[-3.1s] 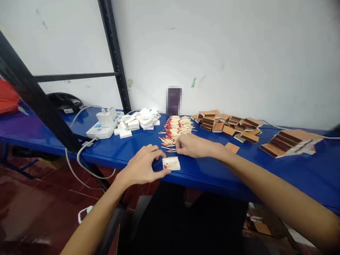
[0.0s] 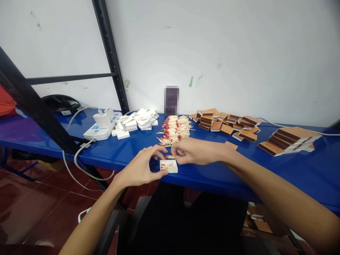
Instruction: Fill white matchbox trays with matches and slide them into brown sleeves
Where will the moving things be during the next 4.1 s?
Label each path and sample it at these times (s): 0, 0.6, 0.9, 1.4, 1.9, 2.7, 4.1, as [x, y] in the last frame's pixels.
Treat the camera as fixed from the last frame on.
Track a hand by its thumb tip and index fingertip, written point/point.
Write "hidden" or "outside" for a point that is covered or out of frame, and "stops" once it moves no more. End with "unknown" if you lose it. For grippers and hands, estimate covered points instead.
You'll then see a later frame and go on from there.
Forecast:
left hand: [167, 173]/[168, 153] [168, 173]/[168, 170] [167, 172]/[169, 166] stops
right hand: [178, 161]/[179, 161] [175, 157]/[174, 157] [178, 154]/[179, 156] [178, 149]/[182, 150] [188, 147]/[185, 148] [180, 155]/[181, 152] [179, 157]/[176, 158]

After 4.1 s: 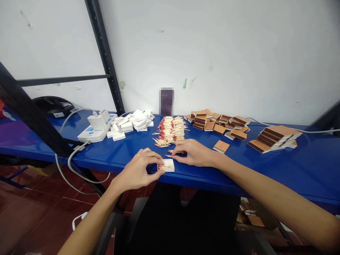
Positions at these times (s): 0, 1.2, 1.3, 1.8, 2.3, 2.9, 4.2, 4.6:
right hand: [174, 157]/[172, 158] [178, 150]/[180, 153] [178, 150]/[180, 152] [178, 152]/[178, 154] [174, 152]/[177, 154] [181, 156]/[181, 158] [179, 153]/[180, 154] [182, 153]/[183, 154]

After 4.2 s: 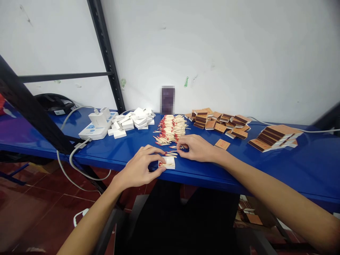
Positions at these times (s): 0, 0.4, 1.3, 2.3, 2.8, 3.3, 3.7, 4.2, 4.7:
right hand: [180, 151]/[180, 152] [183, 151]/[184, 152] [176, 151]/[176, 153] [180, 148]/[180, 150] [181, 149]/[181, 151] [181, 149]/[183, 151] [183, 148]/[186, 151] [177, 146]/[181, 149] [181, 141]/[181, 143]

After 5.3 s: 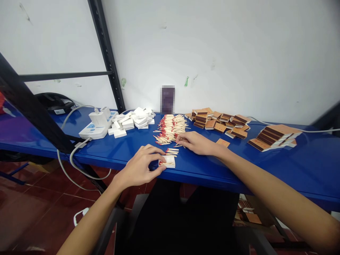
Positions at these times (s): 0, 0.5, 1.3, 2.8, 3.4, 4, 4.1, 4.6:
small bunch of red-tipped matches: [173, 152] [173, 152] [173, 152] [168, 149] [165, 153] hidden hidden hidden
left hand: [166, 167]/[166, 165] [166, 166]/[166, 165] [166, 167]/[167, 166] [164, 166]/[167, 150] [164, 165]/[164, 148] [165, 164]/[170, 157] [165, 164]/[171, 159] [164, 165]/[175, 158]
right hand: [179, 142]/[178, 145] [184, 141]/[181, 143] [175, 145]/[177, 148] [173, 153]/[174, 152] [171, 157]/[169, 157] [173, 150]/[175, 150] [174, 151]/[177, 152] [176, 156]/[177, 152]

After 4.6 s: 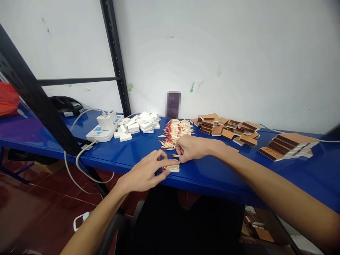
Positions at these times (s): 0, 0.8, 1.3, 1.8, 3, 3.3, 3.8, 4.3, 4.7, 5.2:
red-tipped match: hidden hidden hidden hidden [190, 149] [190, 148] [189, 154] stops
left hand: [170, 171]/[181, 164] [170, 171]/[174, 149] [170, 174]/[174, 152] [171, 172]/[168, 159] [171, 171]/[176, 161] [171, 171]/[176, 163] [171, 171]/[176, 162] [171, 171]/[175, 163] [171, 171]/[176, 163] [166, 149]/[167, 151]
right hand: [182, 162]/[183, 158] [184, 161]/[183, 159] [182, 163]/[183, 160] [178, 170]/[178, 168] [191, 150]/[191, 152] [190, 147]/[188, 149] [189, 151]/[186, 151] [186, 147]/[186, 149] stops

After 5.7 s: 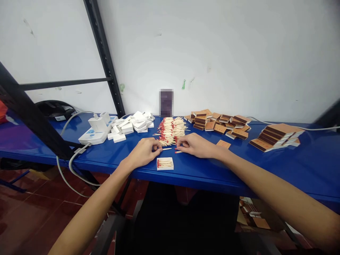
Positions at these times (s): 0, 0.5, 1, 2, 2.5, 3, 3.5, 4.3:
red-tipped match: [166, 149] [168, 149] [178, 150] [178, 151] [178, 151] [178, 151] hidden hidden
red-tipped match: hidden hidden hidden hidden [161, 145] [162, 147] [166, 150] [172, 149]
left hand: [161, 149]/[162, 151] [163, 149]/[163, 153] [171, 150]/[172, 153] [156, 146]/[157, 145] [156, 146]/[158, 146] [156, 147]/[156, 150] [160, 149]/[160, 152] [164, 148]/[164, 151]
right hand: [177, 148]/[180, 151] [179, 142]/[181, 146] [183, 143]/[181, 144] [181, 145]/[178, 147] [180, 145]/[178, 146] [180, 148]/[182, 150] [179, 152]/[182, 153] [180, 149]/[181, 149]

